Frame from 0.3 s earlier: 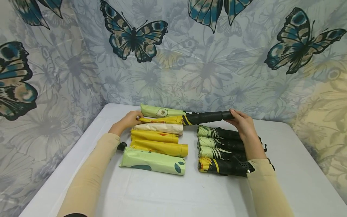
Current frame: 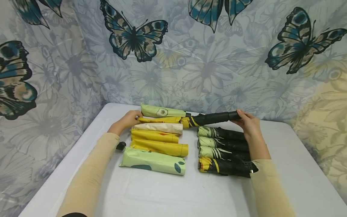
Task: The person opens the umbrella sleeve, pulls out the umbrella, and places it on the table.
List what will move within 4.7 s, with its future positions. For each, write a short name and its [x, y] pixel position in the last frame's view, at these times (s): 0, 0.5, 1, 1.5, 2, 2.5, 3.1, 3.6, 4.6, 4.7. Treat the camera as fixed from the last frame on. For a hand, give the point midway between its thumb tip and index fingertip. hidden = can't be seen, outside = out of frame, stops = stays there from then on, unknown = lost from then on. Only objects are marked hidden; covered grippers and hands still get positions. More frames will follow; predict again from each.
black umbrella with yellow trim and strap: [211, 119] [229, 120] [229, 122] [228, 124] stops
left hand: [146, 121] [147, 121] [147, 121] [147, 121] [147, 121] [147, 121] [151, 108] [151, 107] [151, 111] [152, 111]
right hand: [244, 109] [262, 114] [261, 117] [259, 121] [259, 122] [259, 122] [252, 113] [223, 109] [194, 115] [194, 116]

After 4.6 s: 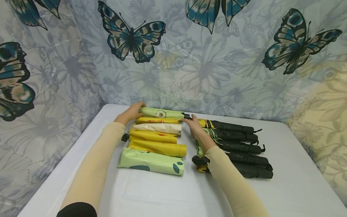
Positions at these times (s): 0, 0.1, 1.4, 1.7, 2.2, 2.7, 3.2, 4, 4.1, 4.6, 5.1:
black umbrella with yellow tip: [187, 116] [187, 117] [185, 115] [183, 115] [183, 114] [185, 114] [188, 114] [199, 113] [201, 113] [216, 113] [221, 115]
right hand: [192, 116] [192, 116] [193, 114] [190, 114] [192, 112] [201, 110] [211, 109] [230, 107] [232, 107] [251, 108] [254, 110]

